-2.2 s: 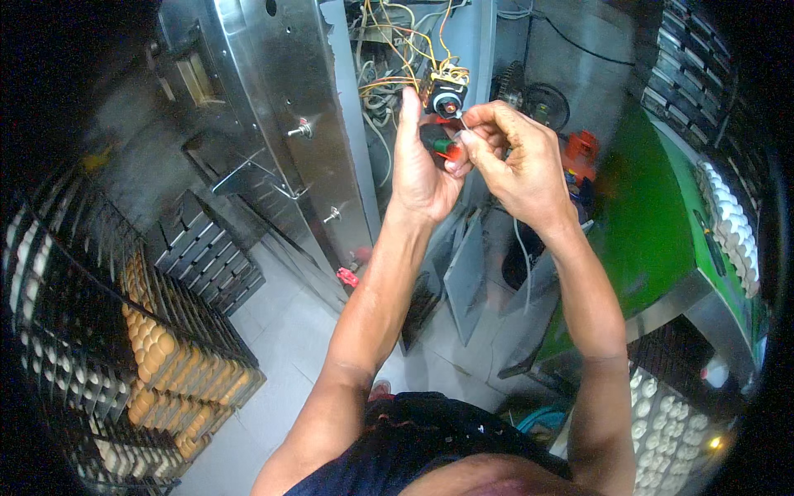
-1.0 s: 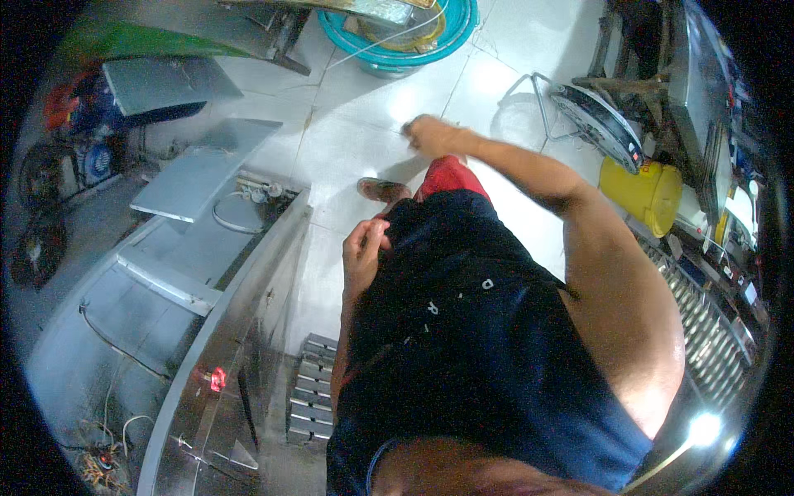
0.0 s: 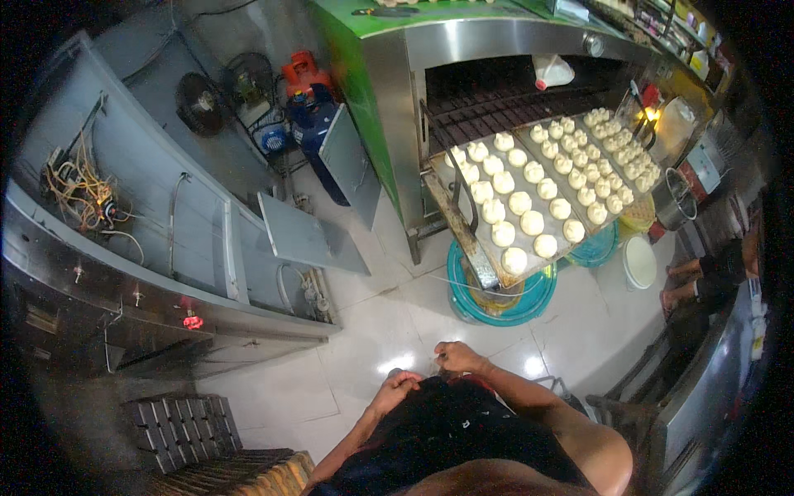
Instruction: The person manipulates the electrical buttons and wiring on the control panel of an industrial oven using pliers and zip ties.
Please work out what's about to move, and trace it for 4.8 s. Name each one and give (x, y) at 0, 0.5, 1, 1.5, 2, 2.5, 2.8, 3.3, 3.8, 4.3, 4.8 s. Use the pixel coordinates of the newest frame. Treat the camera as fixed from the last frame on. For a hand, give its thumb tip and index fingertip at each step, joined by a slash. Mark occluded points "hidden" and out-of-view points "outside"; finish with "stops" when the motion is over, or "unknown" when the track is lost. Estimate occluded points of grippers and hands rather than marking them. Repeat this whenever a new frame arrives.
green and red push button: hidden hidden (187, 259) (137, 208) (131, 193) (118, 179) (118, 175) (125, 173) (126, 176) (124, 183) (111, 216)
switch block with yellow wires: (99, 208) (99, 208) (99, 208) (99, 208) (109, 169) (87, 158) (92, 155) (103, 152) (106, 157) (102, 164) (90, 183)
pliers with black and yellow handles: (387, 11) (389, 14) (391, 16) (418, 5) (250, 85) (135, 175) (129, 171) (136, 165) (136, 175) (137, 185) (316, 20)
left hand: (411, 379)/(419, 377) (399, 381)/(402, 382) (180, 255)/(164, 247) (136, 196)/(97, 201) (103, 176)/(117, 171) (83, 173)/(101, 146) (89, 169)/(100, 144) (97, 165)/(105, 139) (97, 171)/(108, 142) (95, 176)/(107, 144) (82, 200)/(91, 181)
right hand: (438, 360)/(437, 352) (379, 282)/(375, 268) (397, 19)/(405, 10) (421, 5)/outside (268, 101)/(259, 79) (159, 166)/(171, 188) (148, 168)/(158, 187) (152, 164)/(163, 181) (147, 180)/(158, 195) (147, 198)/(164, 217) (308, 32)/(323, 15)

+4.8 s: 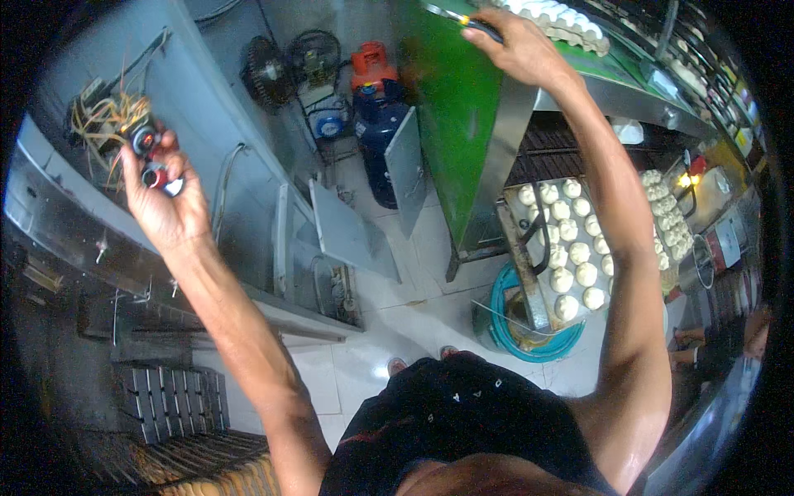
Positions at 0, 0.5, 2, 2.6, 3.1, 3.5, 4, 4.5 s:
green and red push button: (161, 180) (183, 161) (107, 317) (105, 336) (108, 337) (111, 331) (117, 346) (110, 332)
switch block with yellow wires: (140, 131) (146, 129) (69, 117) (40, 178) (43, 173) (41, 177) (44, 173) (39, 181)
pliers with black and yellow handles: (466, 21) (494, 9) hidden hidden hidden (198, 107) stops
left hand: (123, 151)/(141, 128) (140, 137)/(164, 117) (76, 319)/(79, 299) (92, 342)/(79, 326) (102, 343)/(88, 320) (112, 338)/(96, 322) (121, 352)/(106, 335) (114, 340)/(98, 324)
right hand: (465, 33)/(474, 18) (488, 25)/(487, 13) (86, 101)/(90, 92) (76, 123)/(73, 121) (84, 119)/(76, 123) (83, 121)/(72, 136) (85, 109)/(76, 129) (84, 121)/(73, 141)

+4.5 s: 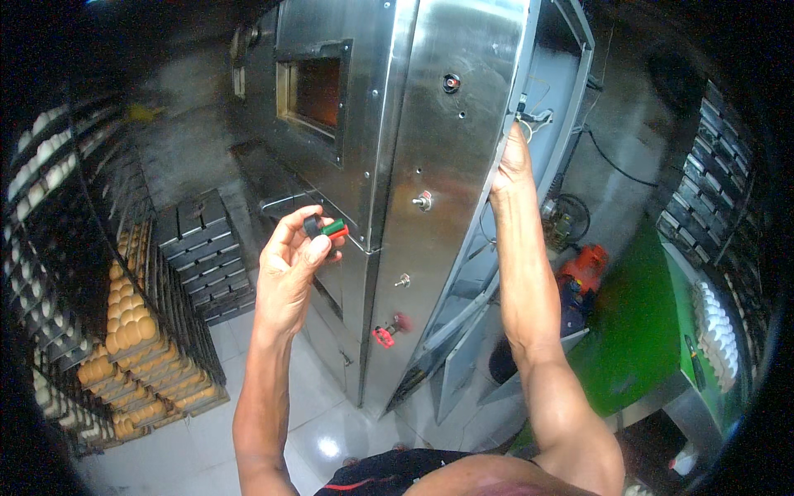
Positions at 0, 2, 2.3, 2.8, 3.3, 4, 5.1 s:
green and red push button: (324, 228) (423, 71) (425, 69) (385, 85) (342, 98) (356, 88) (425, 71)
switch block with yellow wires: (452, 83) hidden hidden (454, 92) (451, 87) (481, 95) hidden
left hand: (326, 240)/(317, 206) (430, 89)/(414, 48) (431, 85)/(418, 46) (398, 95)/(373, 56) (352, 99)/(329, 68) (366, 100)/(336, 61) (428, 85)/(415, 51)
right hand: (494, 105)/(472, 100) (481, 94)/(445, 84) (480, 95)/(448, 85) (443, 102)/(426, 96) (465, 90)/(436, 82) (473, 92)/(455, 82) (482, 99)/(449, 89)

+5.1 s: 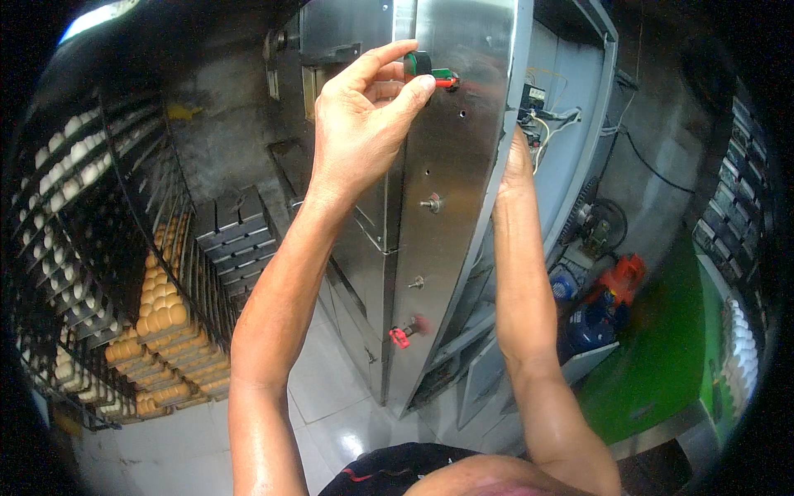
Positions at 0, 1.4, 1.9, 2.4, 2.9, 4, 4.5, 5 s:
left hand: (428, 85)/(415, 51) (449, 85)/(418, 59) (450, 85)/(420, 62) (450, 87)/(421, 60) (447, 89)/(424, 57) (442, 89)/(422, 60) (442, 87)/(421, 58) (450, 88)/(419, 59)
right hand: (493, 96)/(460, 88) (488, 96)/(451, 85) (484, 100)/(461, 93) (470, 104)/(451, 94) (479, 98)/(462, 86) stops

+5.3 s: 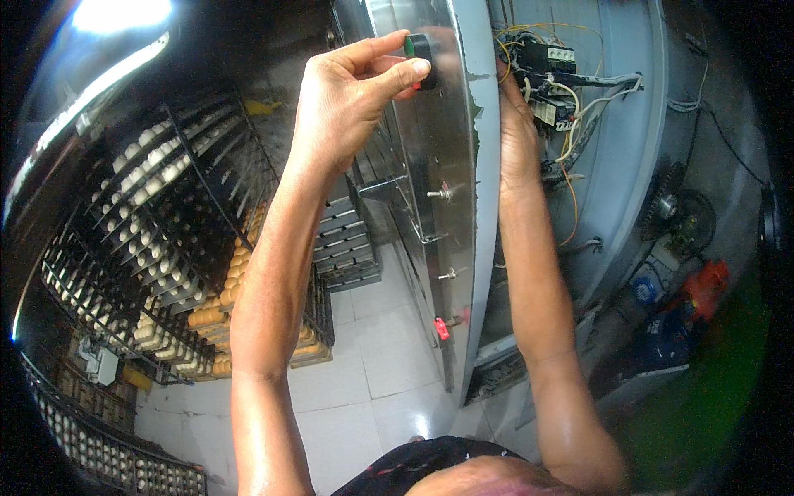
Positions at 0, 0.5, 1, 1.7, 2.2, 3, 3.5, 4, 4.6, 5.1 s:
left hand: (426, 70)/(404, 44) (430, 71)/(408, 44) (430, 70)/(410, 43) (423, 70)/(398, 37) (425, 78)/(404, 47) (424, 78)/(405, 45) (433, 74)/(414, 38) stops
right hand: (485, 77)/(475, 51) (490, 78)/(477, 56) (490, 75)/(475, 53) (489, 75)/(478, 54) (493, 76)/(481, 55) (488, 77)/(475, 53) (497, 80)/(474, 64) (495, 74)/(467, 66) (488, 78)/(469, 62) (500, 66)/(463, 57)

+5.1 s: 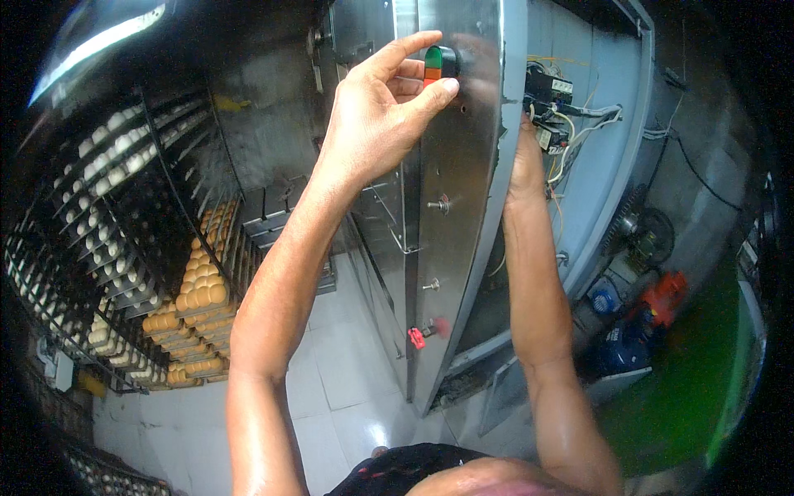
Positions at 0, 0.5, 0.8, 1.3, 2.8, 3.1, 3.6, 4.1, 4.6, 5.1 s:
green and red push button: (439, 67) (432, 66) (439, 65) (435, 72) (430, 74) (432, 73) (431, 75) (422, 74) (431, 77) (439, 74)
switch block with yellow wires: hidden hidden hidden hidden (497, 81) (501, 80) (500, 81) (484, 80) (514, 90) (523, 85)
left hand: (455, 90)/(435, 44) (440, 82)/(428, 45) (450, 87)/(435, 48) (444, 85)/(426, 51) (416, 95)/(401, 56) (420, 99)/(416, 71) (420, 102)/(414, 81) (425, 89)/(400, 61) (433, 91)/(410, 55) (435, 94)/(411, 65)
right hand: (513, 90)/(474, 75) (507, 94)/(471, 80) (498, 92)/(479, 69) (495, 103)/(478, 81) (480, 100)/(472, 74) (490, 97)/(483, 72) (483, 104)/(490, 71) (479, 103)/(488, 77) (508, 107)/(495, 80) (466, 122)/(489, 85)

